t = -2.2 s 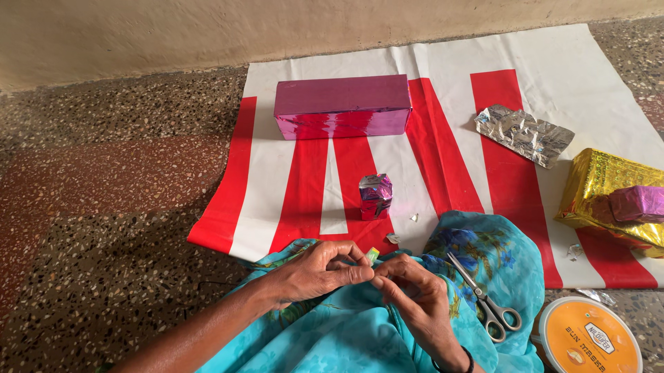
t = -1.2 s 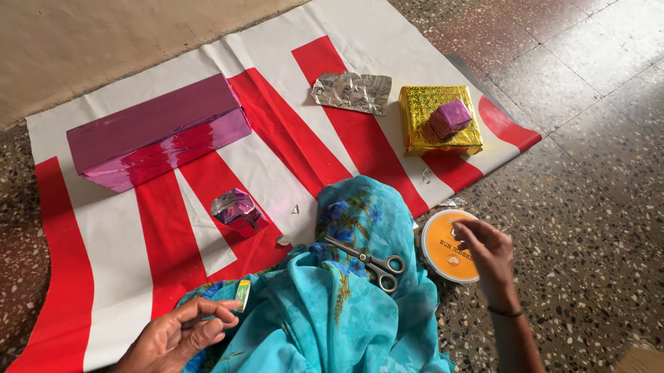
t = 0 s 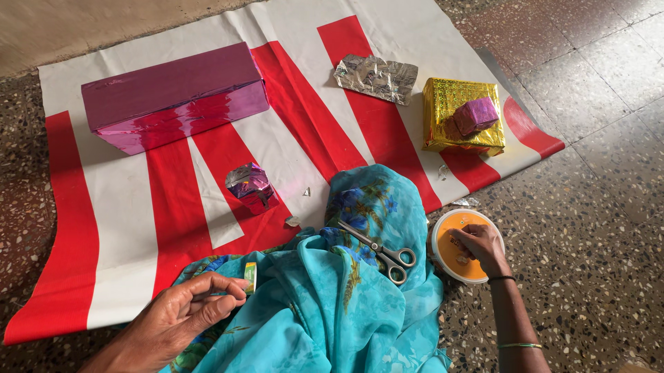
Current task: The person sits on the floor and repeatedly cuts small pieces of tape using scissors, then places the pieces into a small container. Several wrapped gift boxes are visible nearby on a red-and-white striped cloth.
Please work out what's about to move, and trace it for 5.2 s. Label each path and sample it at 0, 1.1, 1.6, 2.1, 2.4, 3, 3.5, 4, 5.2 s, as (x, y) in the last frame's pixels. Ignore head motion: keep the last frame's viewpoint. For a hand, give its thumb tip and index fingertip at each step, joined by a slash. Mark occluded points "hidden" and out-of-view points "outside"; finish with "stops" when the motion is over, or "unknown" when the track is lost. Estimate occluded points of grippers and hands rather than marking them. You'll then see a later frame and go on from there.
small green-yellow tape roll: (250, 277) (246, 278) (242, 278) (240, 281) (234, 280) (241, 284) (236, 291) (233, 290) (219, 295)
left hand: (227, 303)/(239, 297) (225, 303)/(237, 293) (227, 299)/(238, 290) (232, 307)/(240, 302) (226, 300)/(237, 295) (222, 299)/(226, 291) (213, 299)/(201, 284) (214, 298)/(200, 289) (199, 292)/(216, 268)
right hand: (452, 231)/(460, 243) (452, 234)/(451, 232) (464, 235)/(457, 221) (423, 214)/(415, 203) (283, 289)/(272, 241) (237, 300)/(238, 264) (223, 307)/(226, 271) (229, 299)/(223, 273) (232, 317)/(233, 259)

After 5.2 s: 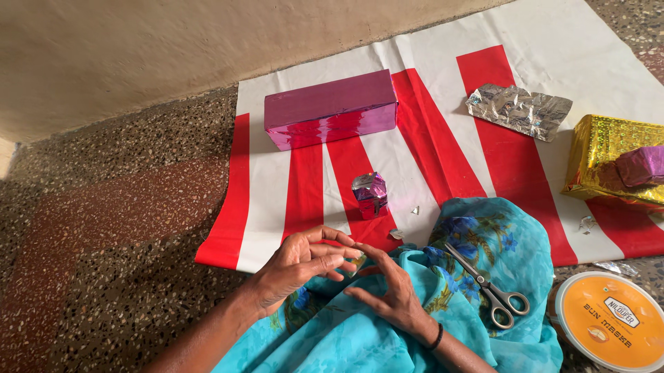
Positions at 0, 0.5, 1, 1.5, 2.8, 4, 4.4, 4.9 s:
grey-handled scissors: (485, 283) (485, 283) (482, 283) (490, 287) (385, 311) (364, 277) (358, 272) (356, 267)
small green-yellow tape roll: (353, 266) (348, 257) (342, 263) (342, 260) (342, 244) (356, 226) stops
left hand: (341, 258)/(351, 245) (339, 255)/(338, 248) (332, 251)/(325, 242) (332, 253)/(325, 240) (315, 231)/(308, 216) (324, 214)/(320, 199) (332, 227)/(322, 203) (329, 227)/(320, 206)
right hand: (349, 293)/(359, 244) (440, 278)/(436, 256) (498, 316)/(504, 296) (503, 314)/(509, 289) (400, 351)/(390, 318) (380, 313)/(357, 285) (365, 310)/(351, 283) (359, 306)/(354, 287)

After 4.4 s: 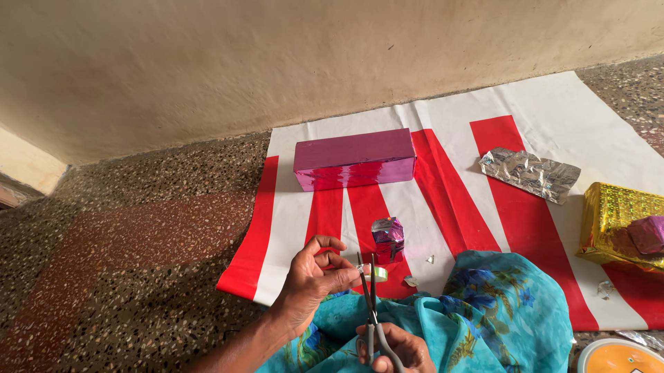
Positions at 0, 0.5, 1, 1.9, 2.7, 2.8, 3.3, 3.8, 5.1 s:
grey-handled scissors: (373, 319) (372, 315) (372, 316) (518, 356) (520, 372) stops
small green-yellow tape roll: (378, 275) (376, 275) (375, 277) (379, 307) (390, 355) (390, 352) (393, 343) (397, 334) (390, 327)
left hand: (352, 272)/(344, 248) (350, 271)/(342, 250) (351, 275)/(342, 252) (362, 302)/(370, 274) (382, 355)/(391, 320) (380, 356)/(389, 320) (383, 354)/(392, 317) (386, 347)/(396, 308) (365, 341)/(370, 297)
right hand: (377, 361)/(362, 332) (369, 357)/(365, 337) (370, 364)/(366, 344) outside/(540, 360) (410, 361)/(398, 337) (404, 358)/(396, 341) (408, 347)/(406, 348) (446, 353)/(443, 355) outside

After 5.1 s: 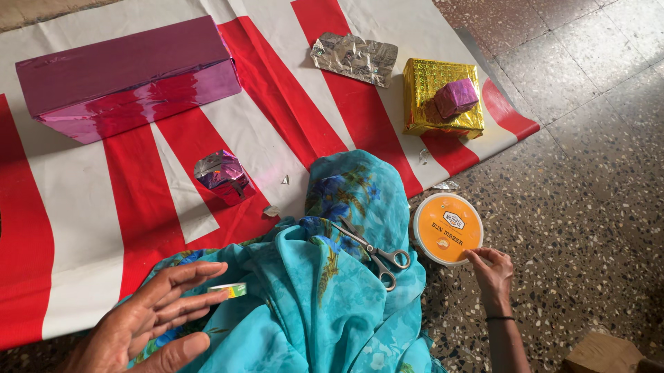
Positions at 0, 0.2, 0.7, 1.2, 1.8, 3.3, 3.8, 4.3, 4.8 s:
small green-yellow tape roll: (232, 291) (242, 290) (246, 288) (231, 288) (201, 302) (194, 288) (161, 296) (152, 291) (154, 285)
left hand: (200, 328)/(202, 266) (203, 329)/(203, 268) (206, 336)/(209, 271) (205, 334)/(214, 268) (179, 309)/(193, 277) (169, 293)/(167, 266) (141, 289)/(142, 264) stops
right hand: (469, 253)/(474, 254) (468, 252)/(475, 253) (465, 253)/(491, 248) (483, 223)/(491, 216) (284, 262)/(270, 250) (211, 315)/(211, 276) (372, 262)/(369, 249) (377, 281)/(383, 252) (393, 273)/(387, 250)

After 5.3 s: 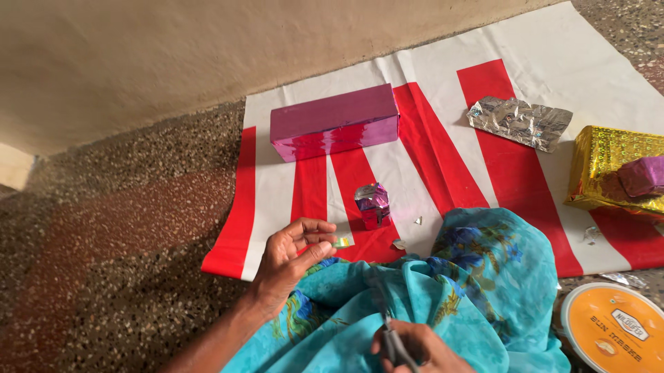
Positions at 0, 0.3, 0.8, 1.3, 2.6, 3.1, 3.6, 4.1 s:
grey-handled scissors: (388, 323) (390, 311) (384, 313) (348, 309) (331, 286) (332, 285) (390, 313) (490, 313)
small green-yellow tape roll: (341, 242) (340, 248) (324, 245) (338, 251) (344, 247) (344, 246) (343, 259) (353, 281)
left hand: (329, 248)/(332, 232) (329, 246)/(327, 227) (322, 246)/(322, 223) (315, 231)/(322, 218) (314, 225)/(320, 214) (313, 226)/(319, 216) (314, 231)/(323, 217) (334, 245)/(353, 221)
right hand: (391, 369)/(379, 340) (390, 364)/(378, 343) (385, 363)/(376, 346) (354, 352)/(338, 344) (320, 317)/(312, 313) (323, 314)/(319, 318) (384, 354)/(378, 336) (502, 356)/(510, 327)

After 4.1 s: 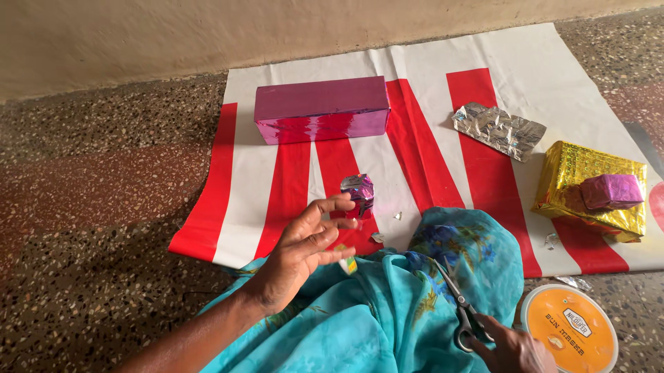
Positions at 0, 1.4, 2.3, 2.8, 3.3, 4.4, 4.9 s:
grey-handled scissors: (463, 304) (478, 301) stops
small green-yellow tape roll: (349, 265) (355, 320) (356, 323) (365, 319) (361, 315) (361, 306) (365, 294)
left hand: (333, 228)/(352, 206) (355, 260)/(384, 252) (361, 271)/(390, 258) (376, 282)/(403, 264) (349, 291)/(379, 264) (360, 285)/(388, 269) (354, 272)/(382, 246)
right hand: (470, 343)/(478, 317) (397, 274)/(397, 264) (406, 271)/(405, 264) (421, 266)/(417, 257) (566, 273)/(565, 261) (575, 321)/(562, 302) (530, 272)/(531, 256)

